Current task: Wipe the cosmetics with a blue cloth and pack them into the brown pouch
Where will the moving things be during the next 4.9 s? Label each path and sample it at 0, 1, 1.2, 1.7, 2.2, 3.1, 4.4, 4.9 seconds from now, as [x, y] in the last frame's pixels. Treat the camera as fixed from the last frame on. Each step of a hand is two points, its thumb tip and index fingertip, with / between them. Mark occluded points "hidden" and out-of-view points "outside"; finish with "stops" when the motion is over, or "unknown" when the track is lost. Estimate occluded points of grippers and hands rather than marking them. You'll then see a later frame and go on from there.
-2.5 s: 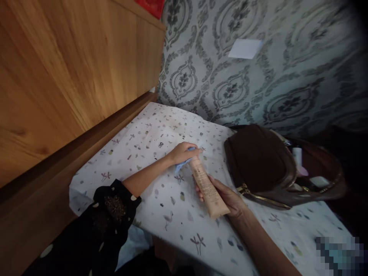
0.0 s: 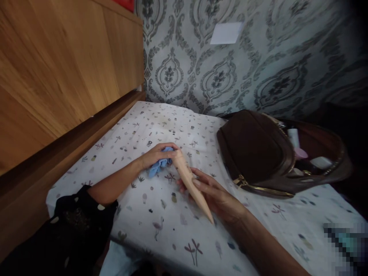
beige cosmetic tube: [191, 186] [197, 199] [197, 198] [182, 179] [187, 191] [199, 163] [170, 171] [185, 175]
blue cloth: [160, 163] [176, 162] [166, 171] [162, 165] [161, 163] [177, 163] [149, 160] [178, 170]
left hand: [179, 153]/[180, 153] [189, 159]/[186, 164] [186, 153]/[180, 164] [179, 145]/[172, 157] [178, 139]/[172, 153] [196, 168]/[200, 162] [151, 167]/[157, 157] [179, 186]/[185, 159]
right hand: [192, 182]/[183, 170] [187, 177]/[178, 181] [191, 177]/[179, 182] [176, 196]/[178, 170] [190, 188]/[172, 186] [190, 176]/[182, 181] [187, 177]/[184, 165] [187, 181]/[184, 171]

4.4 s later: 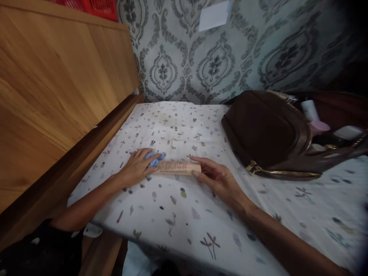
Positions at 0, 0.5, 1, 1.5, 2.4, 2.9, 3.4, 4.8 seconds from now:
beige cosmetic tube: [175, 167] [190, 168] [180, 165] [184, 161] [194, 155] [210, 175] [223, 209] [191, 156]
blue cloth: [154, 159] [181, 165] [158, 156] [165, 149] [173, 155] [179, 148] [187, 166] [178, 148]
left hand: [156, 166]/[161, 155] [185, 181]/[187, 153] [165, 164]/[160, 154] [174, 159]/[166, 141] [179, 159]/[177, 149] [185, 140]/[179, 153] [201, 151]/[189, 166] [181, 128]/[185, 141]
right hand: [193, 170]/[189, 159] [192, 175]/[189, 165] [195, 163]/[198, 172] [198, 163]/[195, 161] [208, 157]/[204, 156] [210, 163]/[201, 164] [197, 173]/[196, 191] [195, 174]/[192, 173]

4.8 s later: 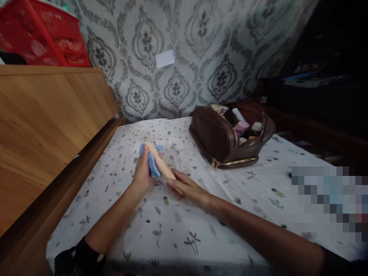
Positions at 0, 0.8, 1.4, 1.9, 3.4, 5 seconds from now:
beige cosmetic tube: [162, 166] [171, 159] [188, 158] [258, 159] [255, 109] [237, 138]
blue cloth: [151, 161] [170, 173] [171, 180] hidden [354, 154] [226, 194]
left hand: [149, 145]/[158, 154] [173, 154]/[182, 152] [183, 159]/[175, 169] unknown
right hand: [165, 179]/[167, 180] [178, 159]/[166, 167] [186, 158]/[180, 155] [251, 152]/[234, 145] [337, 154]/[310, 159] [255, 172]/[231, 184]

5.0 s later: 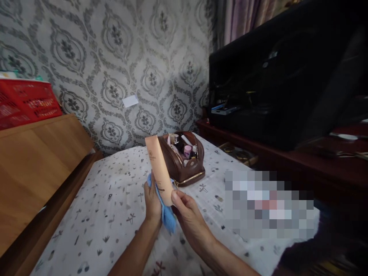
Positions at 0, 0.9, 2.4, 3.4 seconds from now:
beige cosmetic tube: [160, 170] [187, 134] [177, 148] [177, 148]
blue cloth: [166, 212] [150, 197] [149, 204] [201, 149]
left hand: [157, 172]/[156, 185] [149, 173]/[149, 183] [145, 179]/[148, 188] [176, 150]/[184, 148]
right hand: [171, 192]/[169, 203] [195, 143]/[197, 140] [189, 147]/[186, 145] [199, 141]/[200, 149]

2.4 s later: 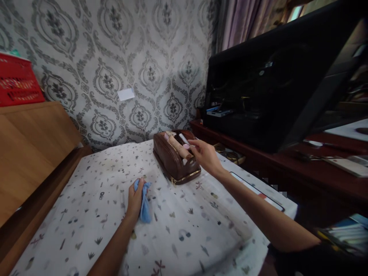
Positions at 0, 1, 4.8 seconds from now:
blue cloth: [144, 202] [200, 148] [184, 208]
left hand: [144, 177]/[146, 185] [176, 148]/[183, 146] unknown
right hand: [190, 145]/[186, 143] [201, 140]/[200, 148] [181, 133]/[177, 132]

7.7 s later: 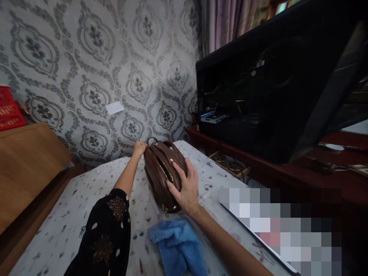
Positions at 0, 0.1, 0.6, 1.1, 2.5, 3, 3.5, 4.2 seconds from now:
left hand: [148, 142]/[146, 141] [148, 142]/[146, 142] [154, 140]/[152, 140] [160, 137]/[158, 136] unknown
right hand: [168, 180]/[172, 163] [168, 180]/[173, 163] [168, 180]/[172, 164] [168, 181]/[172, 165] [166, 180]/[171, 164] [161, 184]/[170, 164] [170, 180]/[170, 165] [170, 180]/[170, 167]

